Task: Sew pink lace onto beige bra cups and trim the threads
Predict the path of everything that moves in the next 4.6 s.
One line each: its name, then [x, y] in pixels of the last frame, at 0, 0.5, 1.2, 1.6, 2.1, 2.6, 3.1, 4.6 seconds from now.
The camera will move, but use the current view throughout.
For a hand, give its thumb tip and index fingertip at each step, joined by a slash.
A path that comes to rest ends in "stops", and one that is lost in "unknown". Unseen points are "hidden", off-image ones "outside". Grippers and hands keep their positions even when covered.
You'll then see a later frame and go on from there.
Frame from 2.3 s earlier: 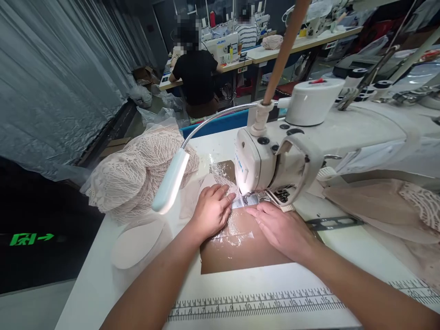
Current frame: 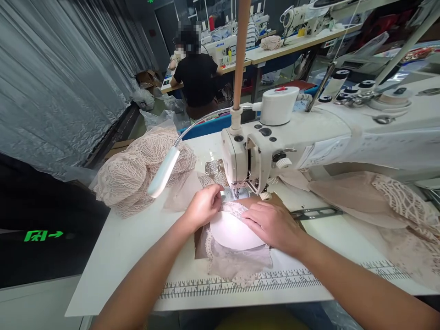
beige bra cup with pink lace: [234, 232] [239, 236] [237, 234] [234, 229] [224, 225] [222, 223] [221, 222] [217, 216]
left hand: [219, 199]/[226, 194] [237, 222]/[240, 211] [235, 223]/[236, 198] [231, 218]/[236, 198] [235, 220]/[237, 208] [229, 213]/[233, 204] [232, 216]/[241, 206] [230, 207]/[236, 196]
right hand: [247, 215]/[247, 222] [247, 215]/[245, 215] [243, 212]/[239, 204] [244, 209]/[240, 202] [251, 209]/[242, 211] [250, 209]/[240, 210] [254, 203]/[242, 202] [249, 207]/[237, 203]

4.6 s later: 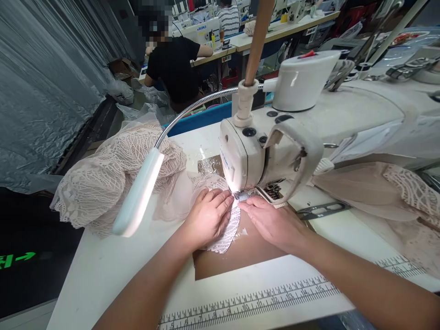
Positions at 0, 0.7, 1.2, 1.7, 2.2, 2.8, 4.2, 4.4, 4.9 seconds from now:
beige bra cup with pink lace: [217, 225] [211, 210] [233, 214] [221, 211] [213, 208] [211, 205] [209, 204] stops
left hand: [231, 213]/[236, 199] [234, 231]/[241, 213] unknown
right hand: [253, 211]/[238, 207] [251, 216]/[239, 210] [249, 219]/[241, 213] [251, 222]/[241, 216] [255, 217]/[243, 217] [256, 218]/[242, 215] [257, 217]/[245, 217] [257, 223]/[244, 222] [256, 225]/[249, 230]

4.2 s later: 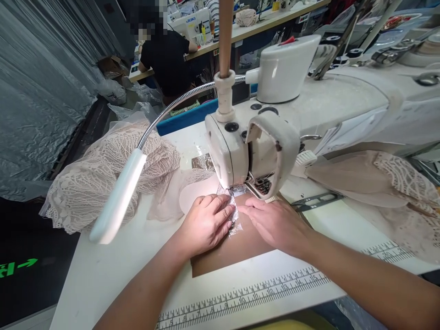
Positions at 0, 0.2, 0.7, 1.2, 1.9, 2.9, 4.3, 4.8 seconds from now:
beige bra cup with pink lace: [203, 202] [202, 202] [202, 199] [201, 196] [198, 194] [216, 215] [212, 210] [210, 206]
left hand: [231, 223]/[236, 207] [229, 222]/[234, 207] [223, 215]/[232, 203] [225, 211]/[232, 204] [218, 207]/[225, 197] [234, 218]/[236, 202] [233, 221]/[234, 202] [225, 214]/[232, 201]
right hand: [251, 213]/[239, 212] [251, 218]/[238, 218] [250, 220]/[244, 225] [251, 211]/[235, 206] [250, 207]/[233, 203] [248, 212]/[240, 216] [247, 220]/[246, 226] [247, 218]/[242, 220]

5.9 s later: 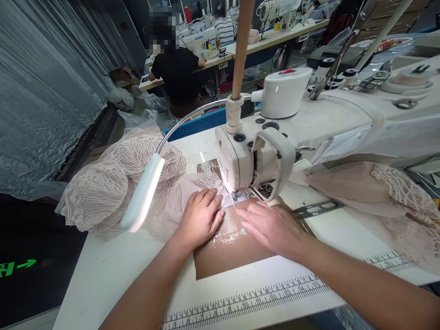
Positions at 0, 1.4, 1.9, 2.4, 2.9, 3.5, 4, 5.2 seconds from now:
beige bra cup with pink lace: [198, 200] [220, 267] [225, 289] [230, 287] [231, 291] [241, 289] [259, 290] [255, 306]
dark metal thread snips: [318, 209] [307, 207] [253, 228] [248, 235] [245, 235] [253, 233] [261, 237] [260, 242]
left hand: [223, 211]/[223, 197] [222, 224]/[220, 221] [234, 236]/[236, 237] [238, 240]/[239, 241] [241, 243]/[233, 251] [218, 248]/[225, 229] [200, 248]/[203, 236] [213, 232]/[209, 232]
right hand: [247, 220]/[237, 212] [316, 209]/[301, 202] [248, 228]/[235, 217] [241, 234]/[232, 233] [240, 233]/[236, 237] [245, 239]/[245, 236] [249, 237]/[252, 243] [246, 246]/[235, 229]

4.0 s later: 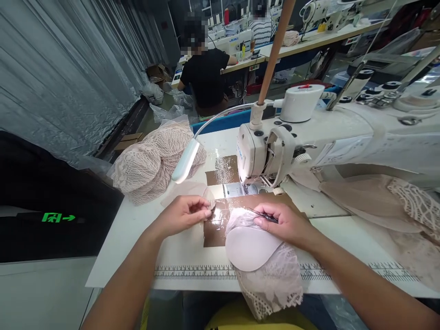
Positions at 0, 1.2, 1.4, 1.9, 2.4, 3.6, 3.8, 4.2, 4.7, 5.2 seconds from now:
beige bra cup with pink lace: [187, 194] [187, 194] [200, 207] [210, 233] [211, 244] [215, 243] [213, 243] [219, 241] [219, 240] [219, 244]
beige bra cup with pink lace: [256, 247] [251, 256] [246, 251] [283, 262] stops
dark metal thread snips: [265, 216] [263, 220] [240, 255] [256, 212] [243, 211] [247, 219] [242, 210] [245, 209] [243, 214] [240, 213]
left hand: [214, 216]/[216, 211] [224, 209]/[221, 210] [210, 196]/[209, 187] [223, 202]/[219, 206] [234, 218]/[232, 218] [211, 223]/[210, 222] [219, 217]/[219, 218] [233, 221]/[234, 220] [235, 216]/[235, 218] [239, 221]/[231, 226]
right hand: [254, 218]/[256, 224] [250, 224]/[243, 211] [253, 245]/[246, 251] [244, 219]/[241, 210] [235, 214]/[234, 216] [237, 216]/[244, 227] [232, 213]/[234, 217] [237, 212]/[233, 210] [238, 214]/[233, 214] [236, 213]/[235, 217]

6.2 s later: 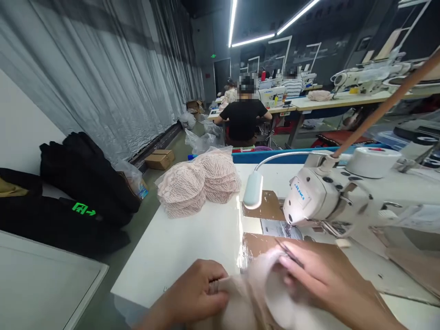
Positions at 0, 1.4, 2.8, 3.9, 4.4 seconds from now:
dark metal thread snips: hidden outside outside [392, 316] hidden
beige cup piece with lace and mesh: [416, 268] outside hidden outside [260, 320]
left hand: [222, 297]/[221, 295] [212, 222]/[214, 206] outside [249, 308]/[238, 316] [247, 275]/[245, 258]

